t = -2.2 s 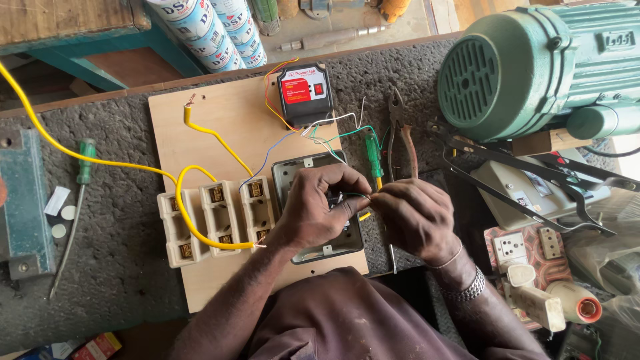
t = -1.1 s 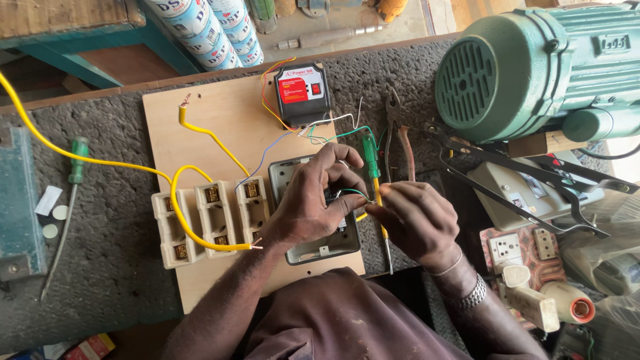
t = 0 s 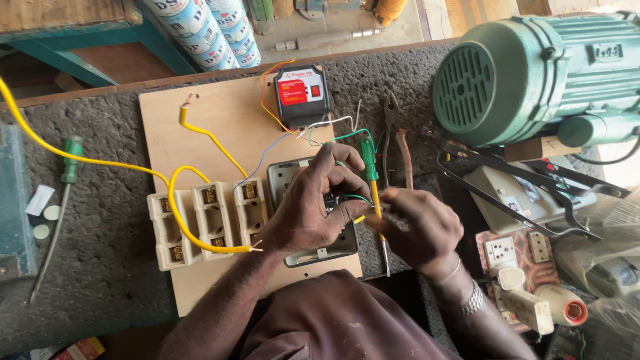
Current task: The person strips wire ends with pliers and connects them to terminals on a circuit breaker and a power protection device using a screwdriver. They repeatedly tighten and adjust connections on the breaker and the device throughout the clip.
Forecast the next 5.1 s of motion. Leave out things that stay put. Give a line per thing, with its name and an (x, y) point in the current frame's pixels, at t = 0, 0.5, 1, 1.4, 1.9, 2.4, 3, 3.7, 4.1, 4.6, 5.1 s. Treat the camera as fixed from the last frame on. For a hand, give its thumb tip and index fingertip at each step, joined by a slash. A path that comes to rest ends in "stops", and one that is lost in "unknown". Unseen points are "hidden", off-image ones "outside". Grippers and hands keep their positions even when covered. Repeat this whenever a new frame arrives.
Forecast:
thin green wire: (355, 196) (360, 197) (373, 202) (373, 199) (382, 206) (374, 202) (327, 171) (289, 145) (290, 143) (291, 139) (292, 135)
left hand: (368, 208)/(357, 166) (369, 206)/(358, 169) (370, 204)/(370, 195) (367, 200)/(365, 194) (379, 212)/(378, 201) (369, 203)/(369, 198) (364, 171)/(357, 164) (275, 150)/(272, 139) (280, 168)/(286, 157) (290, 171)/(290, 175) (284, 164)/(290, 161)
right hand: (370, 221)/(393, 196) (380, 208)/(390, 190) (393, 196)/(394, 221) (381, 200)/(385, 192) (389, 199)/(398, 198) (398, 203)/(383, 199) (362, 179)/(352, 160) (306, 137)/(292, 141) (305, 160)/(289, 153) (306, 161)/(296, 155) (364, 133)/(355, 126)

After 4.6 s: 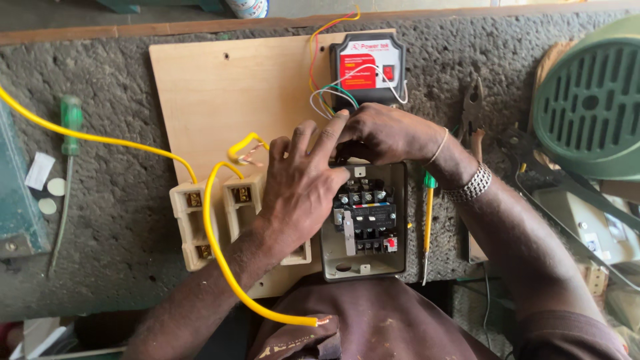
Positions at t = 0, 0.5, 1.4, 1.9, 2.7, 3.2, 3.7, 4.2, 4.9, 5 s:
green-handled screwdriver with yellow shaft: (429, 208) (429, 208) (470, 227) (472, 238) (471, 234) (519, 286) (467, 308) (453, 313) (428, 273) (422, 269)
left hand: (332, 182)/(329, 185) (328, 178)/(338, 180) (320, 184)/(321, 190) (327, 171)/(333, 174) (340, 180)/(345, 180) (330, 179)/(319, 179) (331, 187)/(324, 178) (333, 188)/(323, 179) (327, 195)/(331, 185) (325, 192)/(329, 184)
right hand: (349, 163)/(336, 154) (444, 161)/(434, 151) (466, 210)/(483, 204) (454, 219)/(475, 218) (458, 209)/(474, 206) (476, 259)/(482, 246) (434, 322)/(427, 290) (434, 358)/(422, 312) outside/(445, 247) outside/(408, 267)

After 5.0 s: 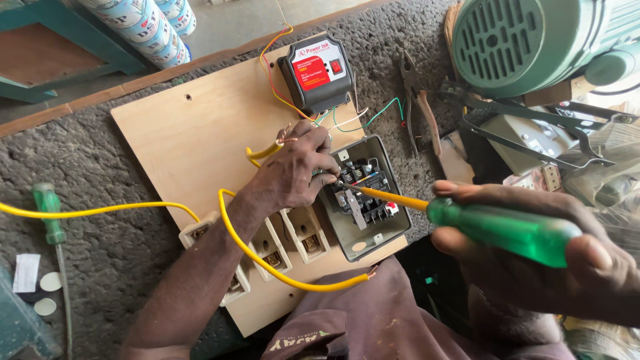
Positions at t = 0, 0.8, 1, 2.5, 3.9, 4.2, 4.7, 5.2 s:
green-handled screwdriver with yellow shaft: (440, 211) (444, 219) (444, 214) (449, 215) (396, 207) (378, 201) (342, 214) (363, 216)
right hand: (573, 253)/(443, 203) (559, 327)/(456, 233) (550, 315)/(461, 230) (510, 304)/(493, 263) (447, 294)/(483, 273) (478, 280)/(507, 244) (451, 284)/(475, 254) (451, 275)/(468, 272)

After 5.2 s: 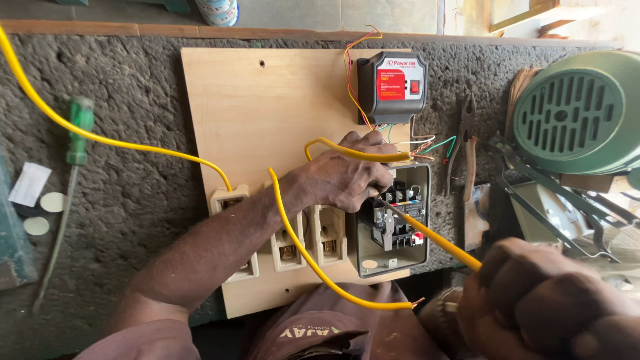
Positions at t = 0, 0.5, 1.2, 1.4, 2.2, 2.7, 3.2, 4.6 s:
green-handled screwdriver with yellow shaft: (455, 250) (451, 236) (471, 250) (462, 241) (445, 250) (490, 259) (442, 208) (426, 196)
left hand: (372, 200)/(373, 194) (373, 200)/(377, 193) (374, 195)/(375, 187) (373, 194)/(376, 187) (597, 359)/(602, 356) (454, 212)/(469, 155) (385, 147)/(379, 141) (388, 159)/(375, 146)
right hand: (575, 350)/(562, 346) (537, 343)/(556, 333) (536, 331)/(531, 329) (542, 311)/(536, 307) (526, 325)/(517, 300) (539, 257)/(541, 239) (461, 136)/(480, 135) (360, 212)/(366, 181)

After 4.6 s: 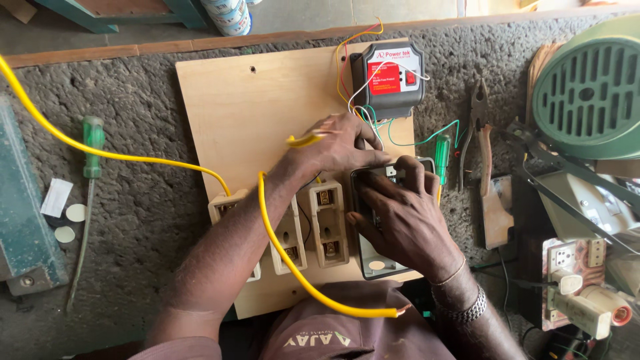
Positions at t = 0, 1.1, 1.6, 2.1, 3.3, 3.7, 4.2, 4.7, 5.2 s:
thin green wire: (365, 189) (365, 189) (372, 159) (379, 158) (387, 153) stops
long thin green wire: (432, 136) (432, 136) (432, 136) (432, 136) (432, 136) (448, 133) (446, 130) (444, 128) (504, 87)
thin white wire: (378, 70) (378, 70) (378, 70) (378, 70) (378, 70) (361, 139) (329, 150) (318, 138) (310, 65)
left hand: (384, 164)/(373, 149) (350, 139)/(357, 138) (358, 198)/(357, 193) (375, 202)/(379, 192) (386, 159)/(390, 127) (351, 155)/(348, 146) (286, 125)/(295, 109) (335, 123)/(336, 114) (314, 74)/(267, 48)
right hand: (352, 221)/(358, 188) (443, 213)/(432, 205) (467, 212)/(457, 192) (460, 208)/(449, 194) (440, 209)/(453, 187) (475, 169)/(490, 131) (447, 135)/(442, 130) (476, 115)/(472, 109) (549, 94)/(553, 89)

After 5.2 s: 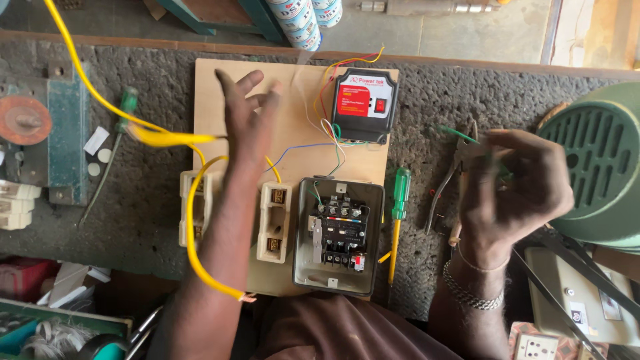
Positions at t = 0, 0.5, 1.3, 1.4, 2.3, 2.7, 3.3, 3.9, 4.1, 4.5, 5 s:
metal pliers: (455, 175) (455, 175) (455, 175) (455, 175) (465, 226) (452, 268) (449, 257) (494, 226) (474, 221) (451, 255) (442, 253)
long thin green wire: (458, 134) (391, 199) (379, 182) (385, 184) (411, 191) (413, 202) (413, 209) (400, 208) (413, 212) (414, 201) (410, 209)
thin white wire: (300, 85) (339, 73) stops
left hand: (282, 91)/(252, 64) (392, 189)/(391, 181) (380, 190)/(370, 186) (387, 201)/(368, 199) (423, 219)/(424, 207) (431, 236)/(430, 228) (444, 278)/(410, 250) (431, 231)/(381, 245) (441, 247)/(399, 251) (427, 233)/(415, 229) (432, 255)/(398, 245)
right hand: (493, 147)/(497, 143) (447, 184)/(452, 182) (387, 197)/(388, 194) (408, 188)/(410, 188) (438, 252)/(441, 211) (431, 323)/(422, 263) (434, 308)/(423, 286) (460, 252)/(458, 218) (453, 246)/(448, 217) (433, 313)/(418, 261) (440, 310)/(428, 288)

